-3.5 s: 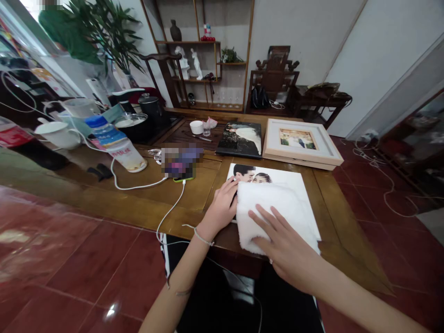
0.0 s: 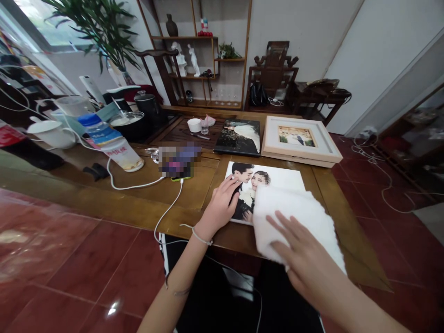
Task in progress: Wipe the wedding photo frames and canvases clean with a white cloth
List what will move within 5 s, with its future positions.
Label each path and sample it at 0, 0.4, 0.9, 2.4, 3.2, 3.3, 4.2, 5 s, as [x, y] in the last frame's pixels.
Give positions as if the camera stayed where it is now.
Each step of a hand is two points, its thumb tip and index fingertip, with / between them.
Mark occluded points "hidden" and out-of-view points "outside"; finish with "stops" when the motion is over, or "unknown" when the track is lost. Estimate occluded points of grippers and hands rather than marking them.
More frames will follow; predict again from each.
white cloth: [297, 227] [293, 187] [301, 230] [306, 178] [298, 176] [295, 175] [270, 207] [290, 191]
right hand: [294, 262]/[270, 248] [293, 203]/[275, 193] [296, 265]/[271, 248] [295, 190]/[282, 179] [293, 191]/[278, 182] [290, 187]/[275, 178] [277, 240]/[253, 232] [285, 216]/[268, 207]

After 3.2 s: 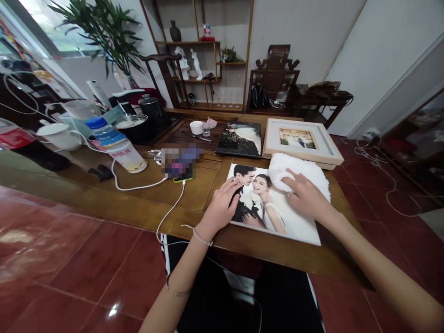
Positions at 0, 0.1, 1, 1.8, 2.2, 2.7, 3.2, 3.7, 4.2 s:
white cloth: [299, 179] [296, 177] [271, 209] [291, 193] [274, 205] [301, 236] [291, 182] [297, 214] [294, 231]
right hand: [294, 193]/[279, 184] [291, 189]/[276, 180] [278, 242]/[254, 234] [286, 218]/[269, 208] [285, 234]/[257, 225] [309, 275]/[276, 260] [286, 195]/[272, 184] [315, 249]/[284, 240] [303, 270]/[280, 266]

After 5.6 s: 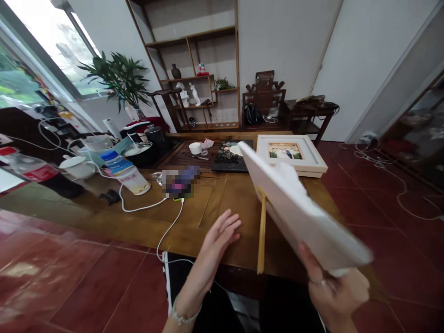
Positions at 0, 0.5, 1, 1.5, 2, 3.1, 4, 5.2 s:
white cloth: hidden [322, 280] [335, 216] [310, 221] [306, 222] [286, 200] [274, 196] [257, 191]
white wedding photo canvas with yellow stand: hidden [296, 222] [257, 217] [256, 214] stops
left hand: [232, 225]/[231, 210] [235, 215]/[238, 209] [223, 195]/[225, 195] [234, 201]/[229, 194] [230, 208]/[225, 198] [233, 213]/[232, 197] [228, 209]/[231, 196] [225, 208]/[230, 196]

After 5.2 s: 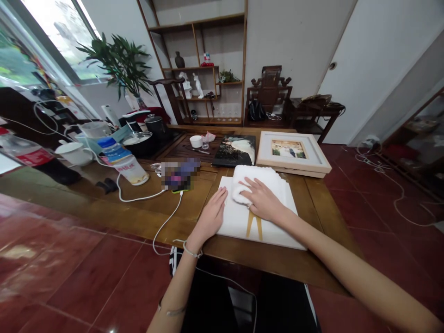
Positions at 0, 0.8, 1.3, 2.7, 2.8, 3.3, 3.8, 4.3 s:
white cloth: [259, 187] [260, 186] [257, 191] [289, 185] [290, 186] [292, 227] [296, 221] [280, 183]
right hand: [254, 203]/[239, 196] [257, 202]/[243, 194] [255, 212]/[239, 203] [290, 205]/[272, 197] [291, 205]/[274, 199] [305, 253]/[273, 241] [294, 248]/[269, 232] [270, 194]/[259, 188]

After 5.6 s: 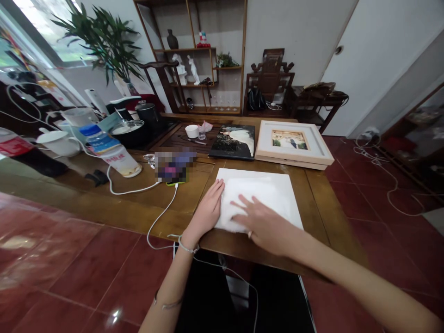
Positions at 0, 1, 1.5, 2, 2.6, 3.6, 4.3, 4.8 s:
white cloth: [255, 205] [261, 181] [252, 212] [259, 194] [289, 170] [283, 176] [285, 185] [297, 232]
right hand: [250, 229]/[230, 222] [255, 197]/[239, 187] [262, 236]/[242, 238] [268, 219]/[241, 211] [303, 192]/[279, 184] [293, 194]/[270, 188] [292, 208]/[267, 197] [314, 263]/[274, 254]

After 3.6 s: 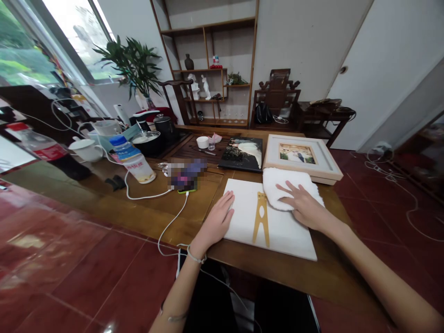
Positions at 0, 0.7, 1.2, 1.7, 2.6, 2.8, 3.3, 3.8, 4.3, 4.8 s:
white cloth: [291, 190] [293, 199] [307, 248] [287, 192] [277, 206] [274, 270] [267, 177] [261, 231] [267, 202] [268, 190]
right hand: [301, 209]/[278, 201] [301, 222]/[275, 210] [325, 283]/[283, 270] [280, 206]/[264, 193] [268, 227]/[252, 217] [249, 300]/[248, 298] [275, 198]/[257, 192] [253, 258]/[241, 251] [261, 221]/[247, 214] [269, 207]/[250, 197]

